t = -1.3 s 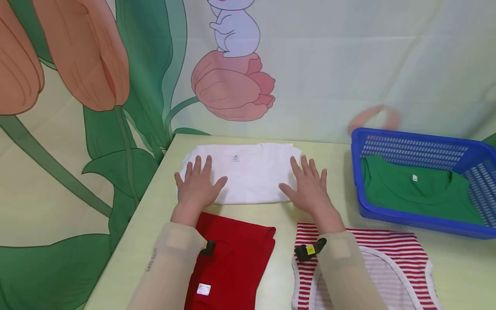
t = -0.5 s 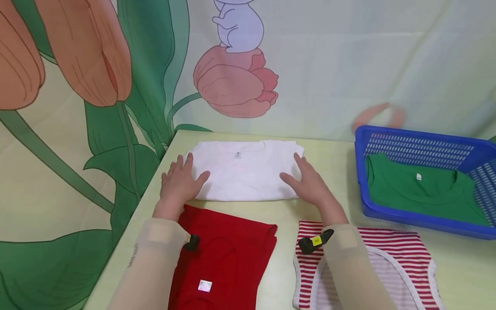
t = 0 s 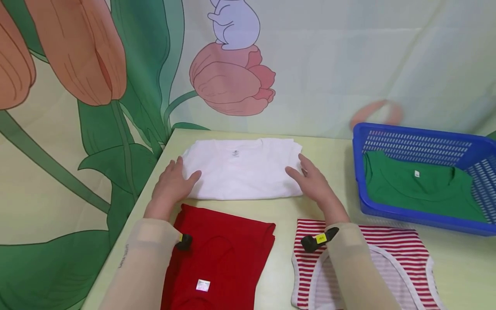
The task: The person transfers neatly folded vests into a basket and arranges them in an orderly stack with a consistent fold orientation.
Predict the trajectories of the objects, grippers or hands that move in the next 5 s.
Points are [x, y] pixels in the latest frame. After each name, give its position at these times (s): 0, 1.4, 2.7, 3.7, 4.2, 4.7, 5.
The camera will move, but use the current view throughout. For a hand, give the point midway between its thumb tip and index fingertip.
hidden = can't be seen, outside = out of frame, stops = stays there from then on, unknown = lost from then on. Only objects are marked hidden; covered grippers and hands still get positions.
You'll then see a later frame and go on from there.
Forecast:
right hand: [283, 161] [292, 160] [287, 159] [273, 163] [274, 166] [276, 160] [277, 158]

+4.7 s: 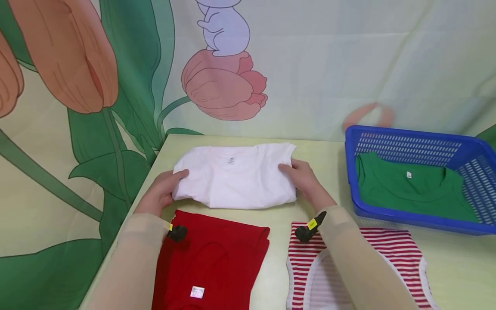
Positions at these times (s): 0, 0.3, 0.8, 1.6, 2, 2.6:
folded white vest: [236, 177] [235, 177] [234, 172] [242, 160] [251, 153] [274, 141]
left hand: [188, 170] [189, 167] [189, 159] [192, 143] [196, 136] [213, 123]
right hand: [270, 164] [271, 162] [268, 154] [283, 142] [296, 135] [321, 127]

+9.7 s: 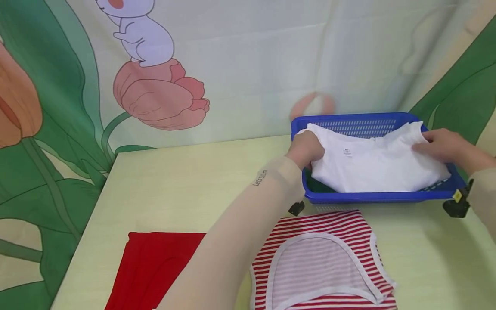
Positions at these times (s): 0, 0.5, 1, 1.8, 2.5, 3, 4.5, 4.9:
folded white vest: hidden hidden [372, 164] [369, 165] [365, 166] [366, 166] [358, 168] [358, 168]

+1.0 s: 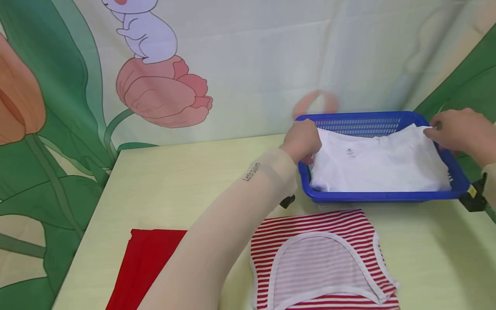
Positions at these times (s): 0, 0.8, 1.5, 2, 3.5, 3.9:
folded white vest: [376, 164] [373, 165] [369, 166] [370, 165] [361, 168] [361, 168]
left hand: [299, 147] [323, 163] [310, 168] [309, 168] [256, 145] [235, 150]
right hand: [406, 133] [367, 151] [367, 154] [367, 154] [317, 131] [294, 136]

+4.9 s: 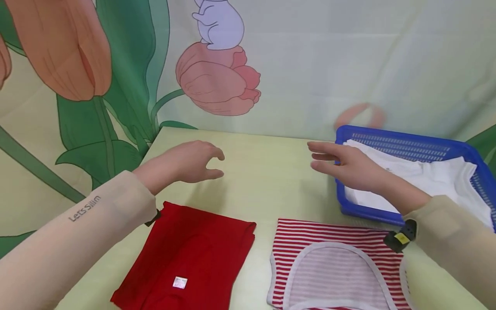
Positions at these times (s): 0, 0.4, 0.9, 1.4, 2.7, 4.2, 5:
folded red vest: [192, 257] [192, 257] [192, 257] [192, 257] [197, 247] [207, 229] [207, 229]
left hand: [219, 166] [204, 177] [192, 199] [190, 221] [198, 217] [208, 202] [199, 219]
right hand: [298, 155] [279, 165] [256, 185] [246, 208] [239, 229] [247, 217] [242, 211]

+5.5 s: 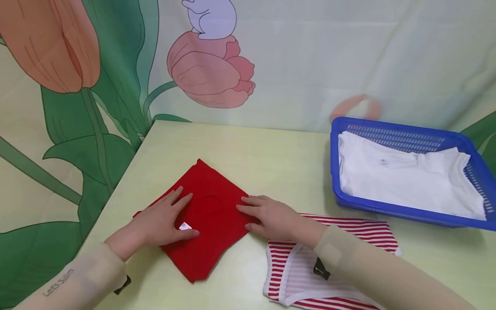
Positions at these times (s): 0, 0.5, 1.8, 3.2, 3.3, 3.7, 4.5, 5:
folded red vest: [199, 218] [197, 212] [199, 207] [205, 203] [204, 204] [206, 199] [224, 187] [228, 185]
left hand: [196, 207] [199, 193] [193, 219] [197, 220] [198, 221] [198, 215] [203, 193] [202, 186]
right hand: [238, 211] [235, 221] [226, 202] [227, 185] [227, 183] [232, 183] [254, 192] [256, 199]

